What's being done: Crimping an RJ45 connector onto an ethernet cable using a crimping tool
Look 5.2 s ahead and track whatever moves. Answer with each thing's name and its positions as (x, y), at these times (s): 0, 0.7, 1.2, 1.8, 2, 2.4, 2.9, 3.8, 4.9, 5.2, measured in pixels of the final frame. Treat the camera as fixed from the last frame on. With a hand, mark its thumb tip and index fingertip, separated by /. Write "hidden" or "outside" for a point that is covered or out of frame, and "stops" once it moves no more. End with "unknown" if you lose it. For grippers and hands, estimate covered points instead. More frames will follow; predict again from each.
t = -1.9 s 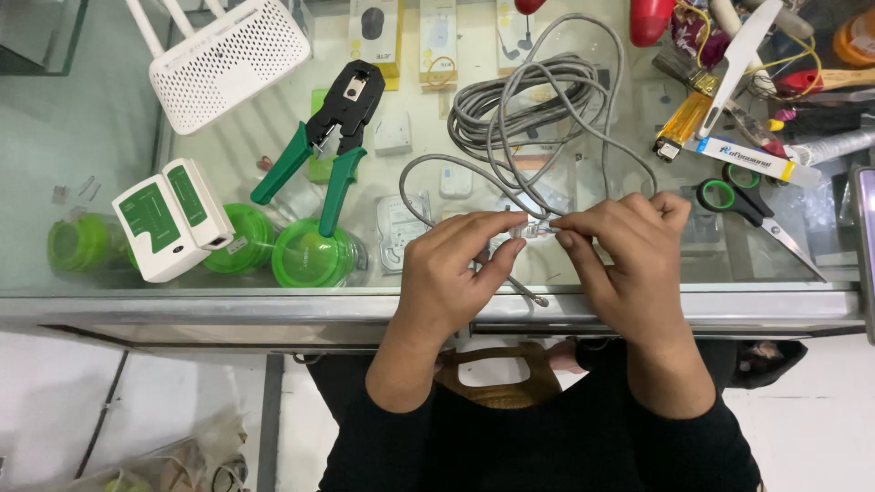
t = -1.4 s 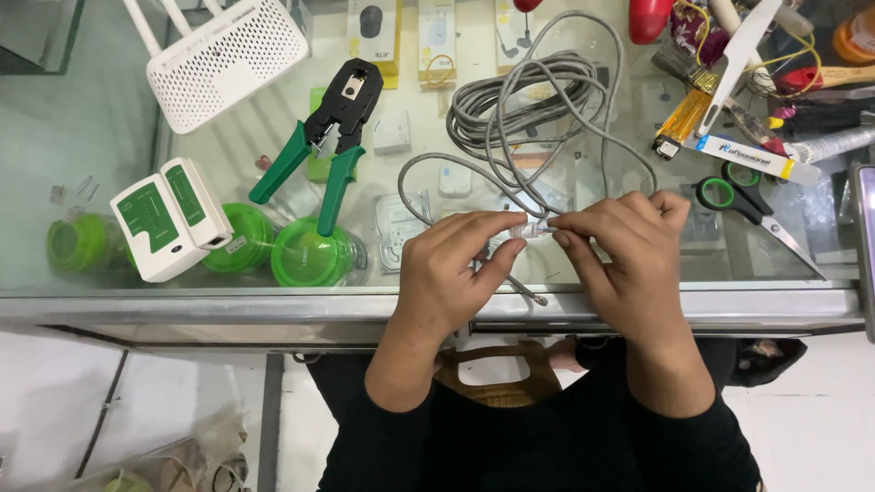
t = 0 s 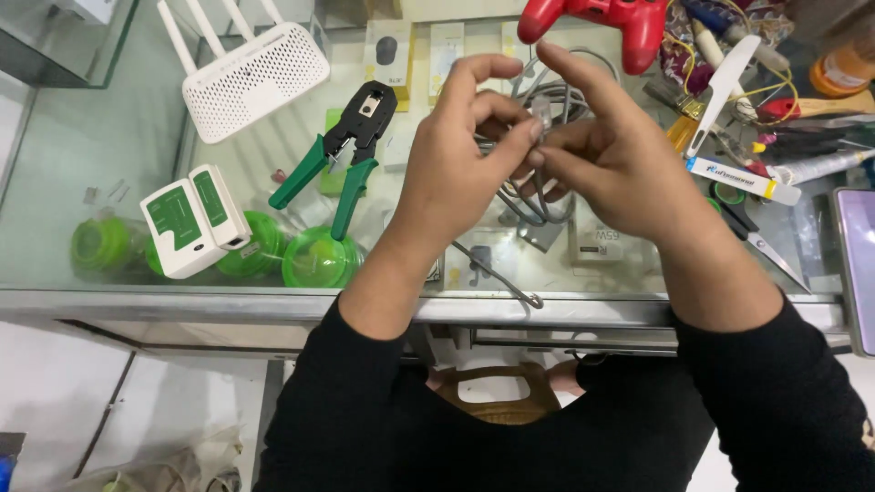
grey ethernet cable: (540, 150) (547, 64) (539, 69) stops
clear RJ45 connector: (541, 120) (546, 87) (576, 103) (580, 113) (578, 113) (579, 110) (580, 112) (575, 109) (647, 108) (648, 109)
left hand: (536, 125)/(519, 76) (548, 109)/(554, 109) (554, 122)/(569, 123) (564, 135)/(560, 146) (562, 137)/(558, 146) (560, 136)/(558, 139) (561, 135)/(557, 136) (558, 134)/(557, 132) (567, 136)/(564, 131) (568, 136)/(564, 128)
right hand: (534, 156)/(539, 50) (573, 125)/(584, 22) (580, 120)/(579, 68) (587, 126)/(572, 83) (582, 127)/(571, 80) (585, 126)/(570, 77) (585, 127)/(575, 78) (582, 121)/(566, 78) (591, 123)/(592, 96) (590, 118)/(599, 95)

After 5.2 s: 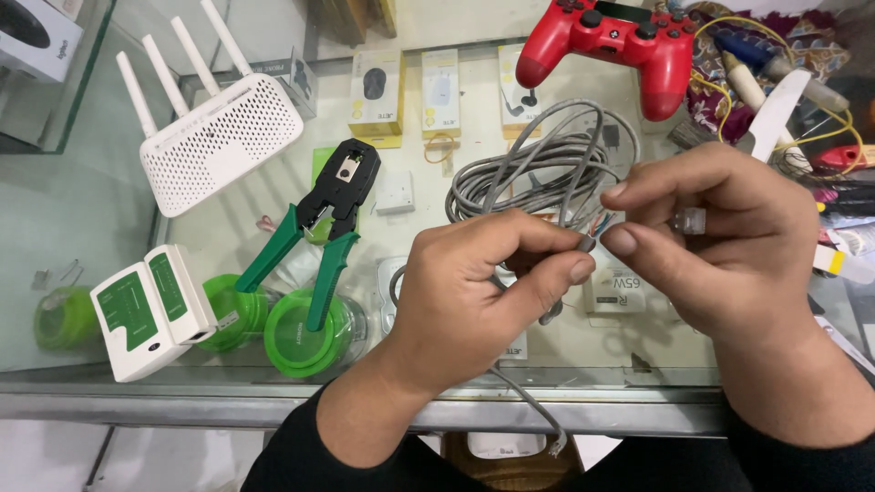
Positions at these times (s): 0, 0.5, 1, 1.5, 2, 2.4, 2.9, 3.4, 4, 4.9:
clear RJ45 connector: (690, 220) (689, 219) (675, 222) (684, 219) (673, 221) (668, 224) (677, 223) (680, 219) (679, 221) (648, 243)
left hand: (584, 265)/(578, 249) (579, 264)/(576, 250) (582, 264)/(578, 251) (581, 258)/(584, 253) (582, 258)/(581, 250) (585, 262)/(584, 259) (585, 258)/(582, 248) (577, 255)/(580, 251) (580, 258)/(584, 256) (557, 244)/(553, 252)
right hand: (611, 226)/(621, 195) (616, 213)/(618, 193) (604, 222)/(614, 221) (614, 220)/(618, 224) (607, 218)/(612, 213) (606, 222)/(615, 226) (602, 221)/(618, 226) (608, 215)/(612, 217) (606, 220)/(609, 222) (575, 238)/(587, 242)

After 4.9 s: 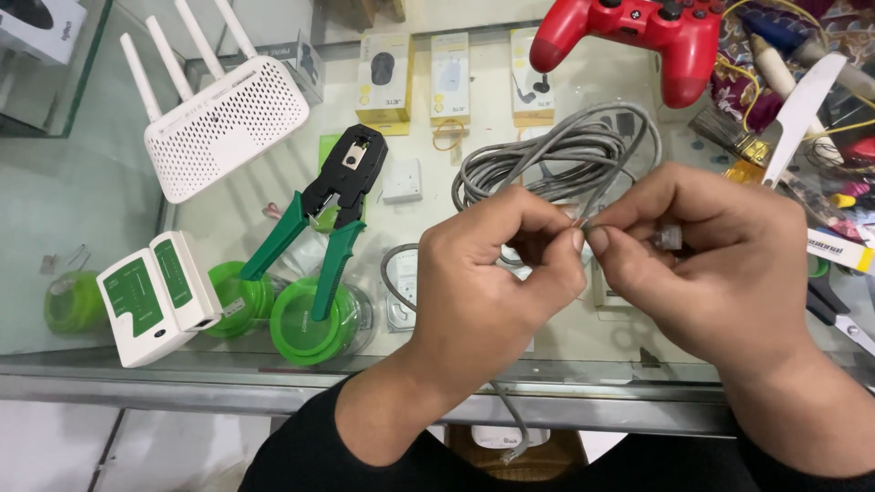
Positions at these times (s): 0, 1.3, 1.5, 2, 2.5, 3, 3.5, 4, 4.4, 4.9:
clear RJ45 connector: (669, 238) (702, 212) (708, 214) (705, 141) (649, 159) (641, 165) (639, 167) (636, 169) (635, 169) (630, 177)
left hand: (572, 238)/(568, 246) (611, 257)/(599, 220) (606, 249)/(606, 240) (599, 242)/(600, 239) (603, 250)/(599, 253) (601, 247)/(601, 246) (604, 251)/(606, 245) (605, 253)/(606, 248) (610, 253)/(608, 247) (601, 246)/(601, 245)
right hand: (591, 231)/(603, 236) (614, 191)/(615, 183) (621, 188)/(624, 185) (733, 170)/(667, 110) (657, 153)/(660, 126) (650, 166)/(657, 135) (644, 163)/(659, 135) (642, 167)/(651, 139) (638, 168)/(648, 138) (665, 156)/(643, 142)

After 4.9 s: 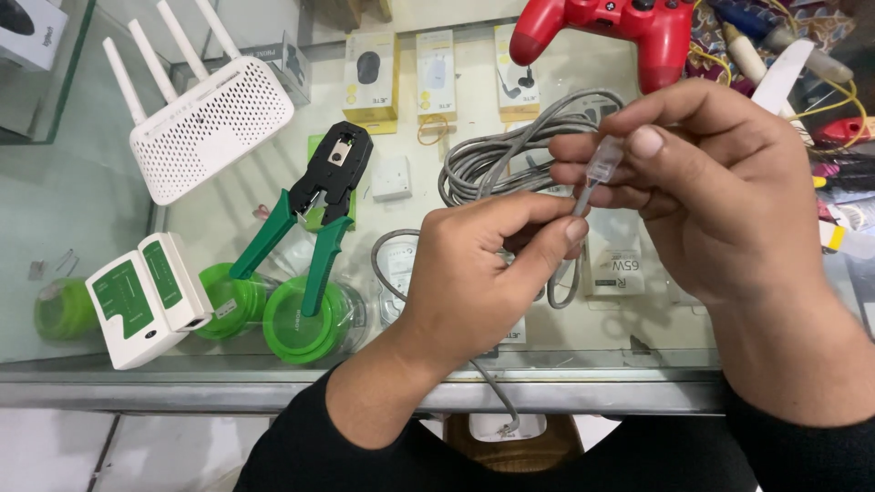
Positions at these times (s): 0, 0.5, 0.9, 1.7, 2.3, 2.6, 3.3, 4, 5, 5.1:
clear RJ45 connector: (604, 160) (599, 167) (587, 161) (584, 168) (582, 170) (581, 173) stops
right hand: (636, 138)/(616, 125) (633, 142)/(606, 132) (596, 199)/(593, 132) (592, 195)/(587, 135) (589, 196)/(584, 137) (589, 201)/(581, 138) (590, 204)/(588, 144) (585, 209)/(585, 147) stops

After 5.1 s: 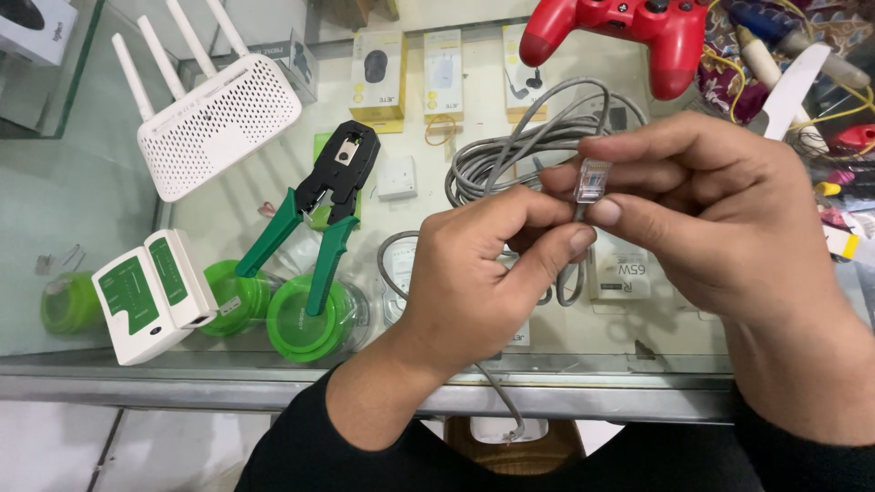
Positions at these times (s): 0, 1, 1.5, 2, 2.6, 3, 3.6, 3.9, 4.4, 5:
grey ethernet cable: (517, 161) (529, 164) (524, 165) (529, 160) (541, 151) (535, 152) (529, 154) (535, 151) (538, 156) (520, 168)
clear RJ45 connector: (592, 182) (605, 166) (588, 168) (581, 166) (605, 211) (600, 263) (597, 265) (594, 250) (601, 252) (581, 158)
left hand: (583, 233)/(576, 233) (561, 218)/(587, 219) (539, 205)/(564, 221) (541, 199)/(562, 216) (558, 210)/(589, 185) (563, 228)/(586, 224) (569, 235)/(588, 239) (563, 227)/(595, 216) (567, 230)/(596, 219) (556, 201)/(573, 190)
right hand: (592, 210)/(594, 151) (606, 174)/(621, 133) (604, 172)/(602, 141) (597, 172)/(599, 142) (580, 231)/(589, 187) (577, 259)/(575, 230) (577, 254)/(576, 233) (572, 246)/(570, 219) (599, 249)/(574, 221) (602, 153)/(594, 128)

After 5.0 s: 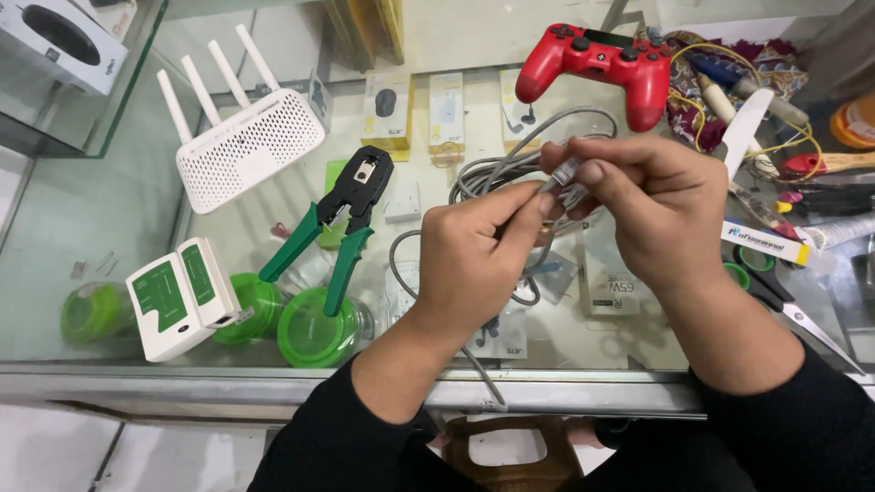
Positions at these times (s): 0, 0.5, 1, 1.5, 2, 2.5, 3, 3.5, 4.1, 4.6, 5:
grey ethernet cable: (517, 175) (516, 175) (516, 177) (513, 173) (517, 175) (531, 172) (522, 191) (527, 217) (493, 233) (517, 227) (486, 227)
clear RJ45 connector: (566, 171) (555, 169) (566, 154) (565, 160) (560, 155) (501, 126) (479, 156) (498, 142) hidden hidden hidden
left hand: (546, 200)/(559, 194) (540, 193)/(554, 192) (556, 212)/(565, 209) (550, 210)/(558, 219) (548, 202)/(559, 210) (515, 183)/(515, 182) (485, 160)/(507, 159) (513, 182)/(506, 144) (522, 415)/(523, 398) (488, 368)/(511, 346) (463, 275)/(471, 251)
right hand: (583, 166)/(576, 147) (570, 170)/(564, 153) (576, 168)/(564, 127) (577, 172)/(568, 138) (575, 169)/(555, 133) (527, 212)/(536, 236) (529, 217)/(530, 227) (546, 193)/(546, 196) (542, 286)/(557, 228) (610, 433)/(600, 424) (528, 238)/(516, 218)

